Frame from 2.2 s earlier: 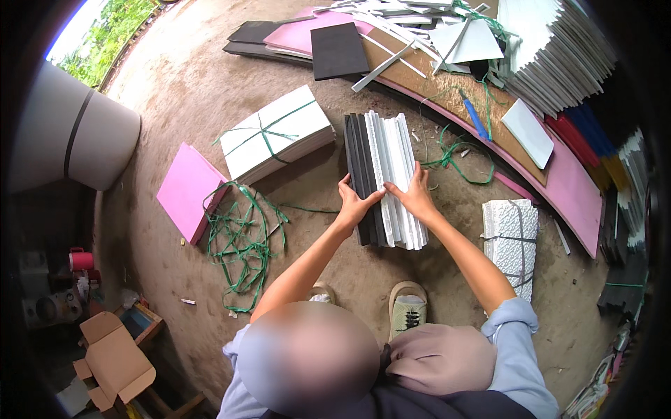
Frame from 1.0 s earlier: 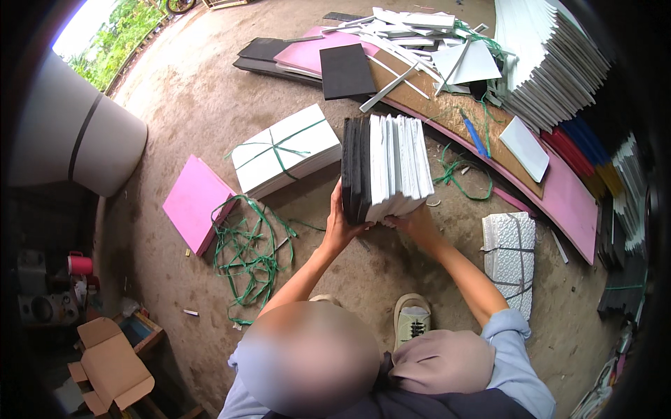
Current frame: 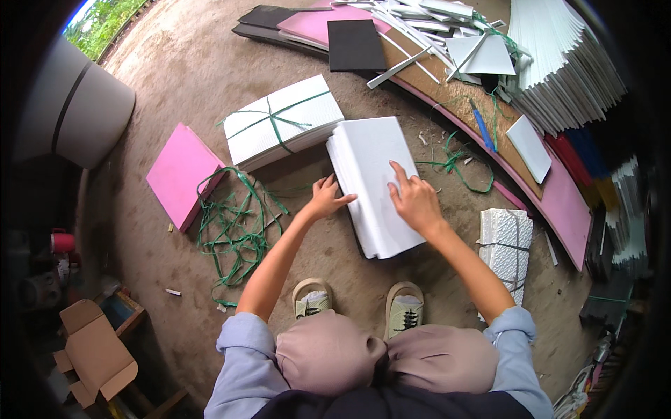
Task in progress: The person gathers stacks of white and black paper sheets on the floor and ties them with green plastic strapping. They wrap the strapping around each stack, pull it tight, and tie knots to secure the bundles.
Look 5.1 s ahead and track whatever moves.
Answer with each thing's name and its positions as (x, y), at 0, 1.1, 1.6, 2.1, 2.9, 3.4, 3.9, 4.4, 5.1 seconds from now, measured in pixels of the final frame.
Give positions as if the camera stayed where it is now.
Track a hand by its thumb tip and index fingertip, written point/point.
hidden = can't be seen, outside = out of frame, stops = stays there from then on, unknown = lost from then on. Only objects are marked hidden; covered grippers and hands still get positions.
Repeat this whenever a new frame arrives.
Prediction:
stack of white and black sheets: (377, 186) (375, 192) (375, 192) (385, 177) stops
green plastic strap: (454, 164) (460, 161) (458, 175) (436, 183) (387, 171) (404, 165) (411, 174) (384, 161) (391, 163)
left hand: (356, 201)/(338, 181) (323, 198)/(321, 185) (339, 204)/(332, 202) (345, 175)/(342, 178) (385, 163)/(383, 166) (373, 154)/(372, 159) (383, 153)/(377, 160) (379, 155)/(367, 156) (368, 160)/(367, 165)
right hand: (392, 188)/(397, 164) (416, 170)/(412, 165) (414, 190)/(415, 192) (429, 184)/(433, 188) (383, 174)/(382, 157) (490, 140)/(485, 148) (556, 143)/(565, 146) (394, 160)/(395, 156) (414, 163)/(413, 161)

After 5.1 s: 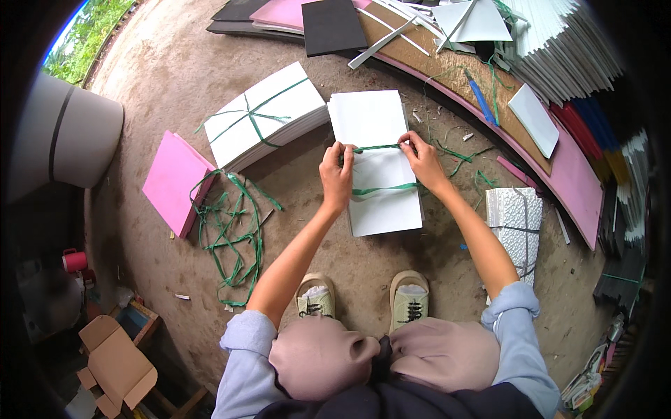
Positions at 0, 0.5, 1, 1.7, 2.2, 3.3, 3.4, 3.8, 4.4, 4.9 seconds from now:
green plastic strap: (376, 149) (382, 150) (386, 153) (384, 161) (391, 146) (378, 148) (372, 150) (373, 158) (383, 157) (375, 165)
left hand: (351, 148)/(352, 154) (368, 151)/(359, 143) (375, 145)/(362, 151) (390, 144)/(381, 136) (334, 156)/(289, 139) (326, 137)/(311, 153) (313, 139)/(303, 152) (300, 161)/(289, 162) (296, 155)/(301, 157) (332, 213)/(337, 200)
right hand: (404, 145)/(403, 143) (398, 150)/(400, 142) (402, 156)/(402, 158) (382, 173)/(381, 186) (427, 157)/(428, 151) (411, 157)/(420, 156) (409, 155)/(417, 153) (409, 164)/(418, 160) (420, 167)/(426, 161) (381, 179)/(393, 172)

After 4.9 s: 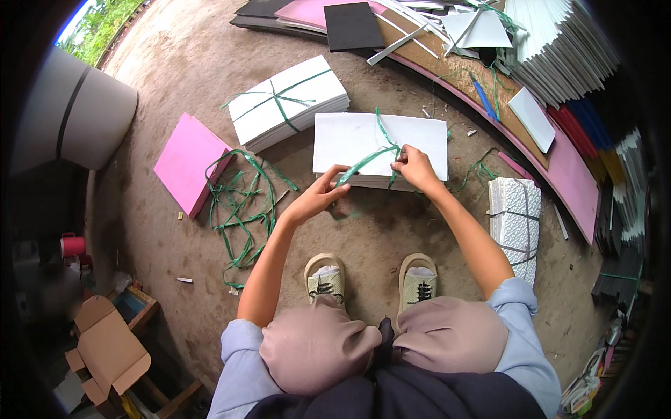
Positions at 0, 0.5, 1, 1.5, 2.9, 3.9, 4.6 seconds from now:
stack of white and black sheets: (381, 151) (381, 151) (381, 151) (381, 151) (381, 151) (374, 157) (390, 164)
green plastic strap: (386, 150) (378, 159) (378, 154) (377, 141) (385, 146) (377, 157) (401, 163)
left hand: (349, 186)/(352, 176) (338, 185)/(340, 176) (300, 153)/(306, 151) (285, 130)/(265, 111) (361, 134)/(353, 132) (309, 173)/(312, 167) (309, 162)/(309, 170)
right hand: (391, 163)/(401, 158) (387, 161)/(399, 157) (392, 162)/(403, 158) (392, 163)/(402, 155) (414, 146)/(420, 148) (442, 183)/(441, 179) (464, 169)/(459, 172)

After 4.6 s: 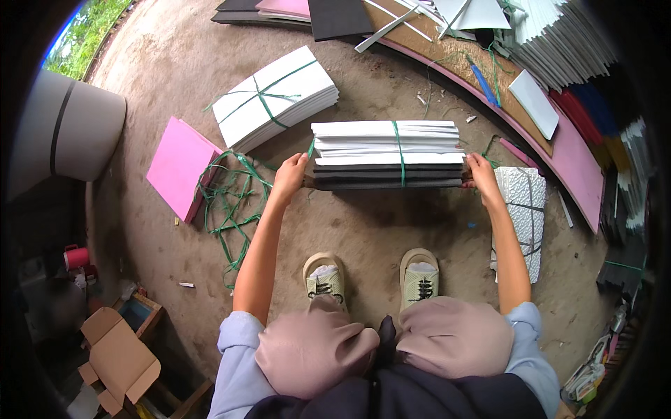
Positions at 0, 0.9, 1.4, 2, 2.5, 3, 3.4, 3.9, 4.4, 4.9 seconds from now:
green plastic strap: (399, 153) (404, 159) (399, 142) (397, 140) (399, 139) (398, 136) (400, 134) (393, 139) (419, 135) (396, 137)
left hand: (303, 157)/(305, 165) (323, 138)/(315, 158) (369, 140)/(359, 153) (389, 144)/(376, 149) (404, 147)/(391, 144) (400, 141)/(388, 142) (391, 126)/(385, 138) (388, 117)/(387, 130) (391, 131)/(380, 131) (398, 136)/(386, 131)
right hand: (466, 158)/(461, 161) (452, 146)/(454, 159) (414, 140)/(417, 144) (404, 139)/(406, 145) (410, 137)/(409, 136) (402, 134)/(406, 135) (407, 136)/(404, 133) (433, 114)/(430, 123) (580, 84)/(577, 98) (449, 126)/(458, 105)

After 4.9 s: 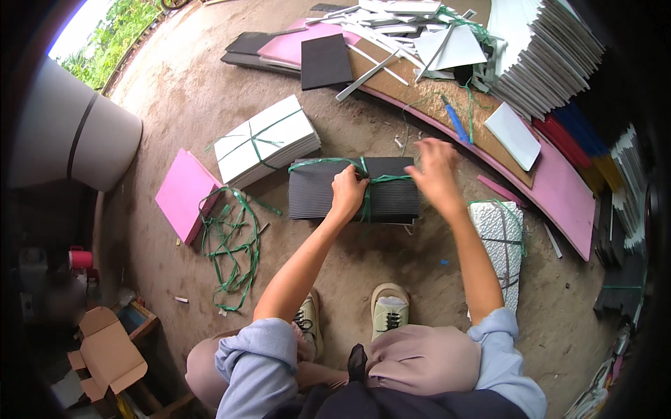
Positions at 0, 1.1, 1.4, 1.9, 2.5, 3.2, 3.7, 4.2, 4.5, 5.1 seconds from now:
blue utility knife: (456, 122) (456, 122) (456, 122) (456, 122) (456, 122) (467, 107) (447, 197) (435, 189) (426, 174) (424, 181)
left hand: (371, 179)/(360, 175) (380, 182)/(366, 172) (375, 184)/(365, 169) (381, 175)/(383, 163) (431, 162)/(426, 163) (423, 164)/(421, 166) (422, 156)/(421, 162) (413, 159)/(414, 166) (406, 152)/(414, 177) (419, 168)/(418, 179)
right hand: (416, 168)/(424, 148) (386, 174)/(397, 173) (381, 180)/(393, 180) (410, 152)/(416, 159) (440, 151)/(443, 160) (463, 121)/(469, 121) (451, 182)/(434, 176) (434, 169)/(418, 163) (428, 182)/(421, 165) (429, 185)/(428, 173)

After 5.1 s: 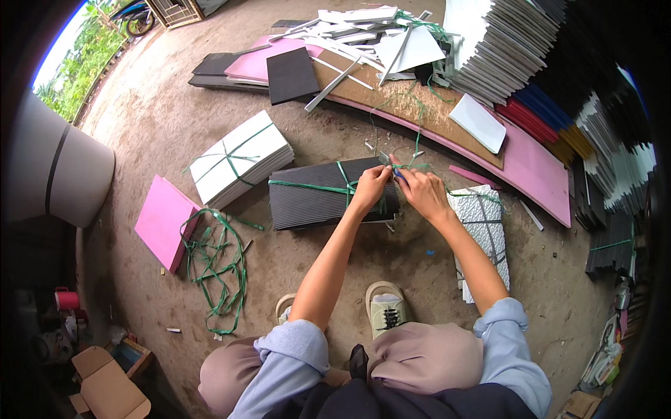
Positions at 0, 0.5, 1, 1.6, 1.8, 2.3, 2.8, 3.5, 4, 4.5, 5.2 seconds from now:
blue utility knife: (398, 176) (404, 177) (397, 168) (463, 155) (449, 126) (442, 129) stops
left hand: (391, 166)/(392, 177) (396, 169)/(396, 180) (387, 166)/(384, 169) (369, 158)/(374, 166) (372, 161)/(377, 170) (369, 163)/(374, 174) (375, 162)/(382, 157) (341, 146)/(353, 145) (351, 169)/(351, 162) (343, 169)/(339, 163) (336, 173)/(335, 170)
right hand: (403, 180)/(401, 169) (410, 183)/(403, 168) (397, 174)/(408, 174) (463, 161)/(467, 163) (448, 134)/(455, 124) (401, 153)/(402, 146) (378, 171)/(383, 168) (350, 189)/(351, 178) (353, 178)/(351, 178) (347, 175)/(347, 171) (349, 175)/(348, 170)

